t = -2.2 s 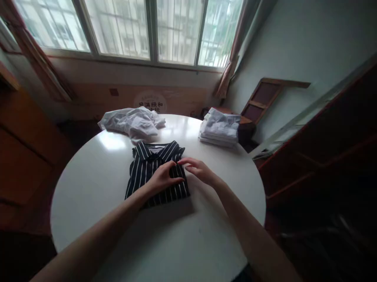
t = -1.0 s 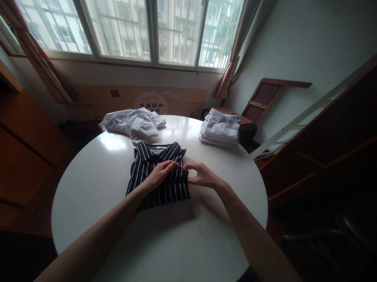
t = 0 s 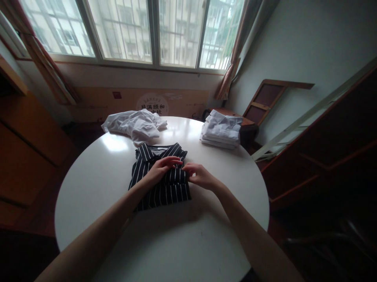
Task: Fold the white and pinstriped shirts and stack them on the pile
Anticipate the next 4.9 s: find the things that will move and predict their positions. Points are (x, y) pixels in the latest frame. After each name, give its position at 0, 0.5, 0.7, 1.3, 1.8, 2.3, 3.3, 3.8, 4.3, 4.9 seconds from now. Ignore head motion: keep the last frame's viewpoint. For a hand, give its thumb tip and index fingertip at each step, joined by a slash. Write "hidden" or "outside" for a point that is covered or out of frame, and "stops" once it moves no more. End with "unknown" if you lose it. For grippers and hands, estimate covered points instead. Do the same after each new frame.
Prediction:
left hand: (174, 166)/(180, 160) (178, 172)/(186, 169) (178, 169)/(182, 169) (177, 166)/(179, 165) (177, 167)/(179, 165) (176, 164)/(178, 163) (175, 163)/(177, 161) stops
right hand: (186, 177)/(180, 176) (186, 175)/(183, 175) (187, 179)/(185, 176) (184, 179)/(186, 177) (191, 185)/(187, 183) (191, 188)/(192, 188) (178, 175)/(179, 170) (175, 182)/(175, 172) unknown

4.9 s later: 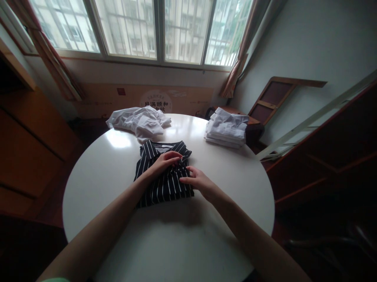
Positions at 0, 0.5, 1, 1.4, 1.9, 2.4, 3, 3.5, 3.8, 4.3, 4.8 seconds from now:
black pinstriped shirt: (164, 174) (164, 174) (164, 174) (164, 174) (165, 174) (166, 175) (176, 181) stops
left hand: (180, 159)/(183, 157) (182, 161)/(184, 160) (182, 162)/(184, 161) (182, 166)/(186, 163) (166, 153)/(170, 147) (153, 150)/(150, 148) (162, 151)/(161, 149) (162, 149)/(160, 146) (158, 147)/(157, 144) (156, 149)/(153, 144) (163, 152)/(160, 153)
right hand: (179, 181)/(180, 170) (182, 181)/(183, 172) (183, 182)/(182, 172) (184, 175)/(188, 170) (186, 176)/(186, 160) (188, 169)/(185, 164) (205, 156)/(203, 153) (202, 158)/(202, 155) (203, 159)/(203, 159) (202, 157)/(198, 154) (203, 157)/(204, 155)

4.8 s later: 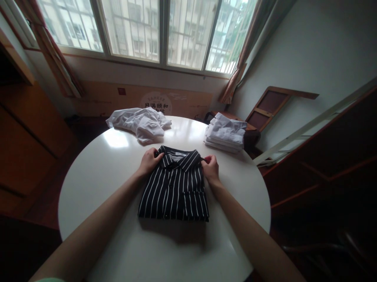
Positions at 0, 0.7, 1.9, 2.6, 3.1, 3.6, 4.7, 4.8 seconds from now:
black pinstriped shirt: (176, 183) (176, 181) (174, 199) stops
right hand: (203, 161)/(203, 158) (197, 159)/(198, 156) (195, 161)/(195, 154) (196, 160)/(195, 155) (196, 160)/(195, 157) (195, 161)/(195, 157) (196, 162)/(194, 161) (196, 160)/(197, 160)

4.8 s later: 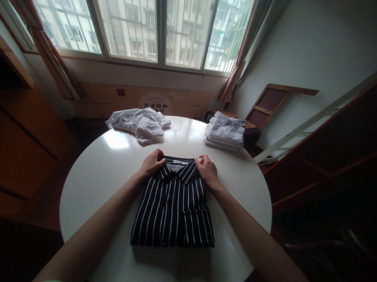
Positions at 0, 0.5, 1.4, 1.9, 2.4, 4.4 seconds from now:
black pinstriped shirt: (174, 199) (174, 199) (176, 186) (182, 189) (186, 181) (230, 125)
left hand: (165, 160)/(164, 157) (169, 161)/(164, 161) (147, 151)/(140, 152) (159, 180)/(156, 185) (161, 172)/(158, 164) (213, 127)/(207, 123)
right hand: (196, 160)/(198, 159) (194, 158)/(196, 163) (190, 166)/(196, 174) (187, 168)/(186, 170) (191, 165)/(190, 154) (238, 131)/(244, 128)

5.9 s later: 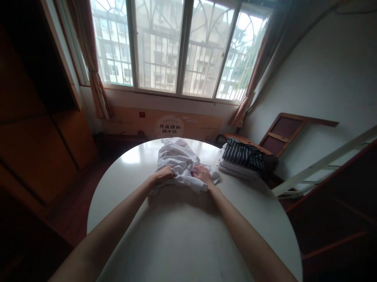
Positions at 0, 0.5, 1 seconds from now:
crumpled white shirt: (181, 165) (185, 172) (185, 182)
left hand: (171, 176)/(171, 176) (161, 167)/(160, 172) (151, 170)/(151, 165)
right hand: (194, 173)/(193, 169) (195, 182)/(195, 188) (215, 178)/(209, 183)

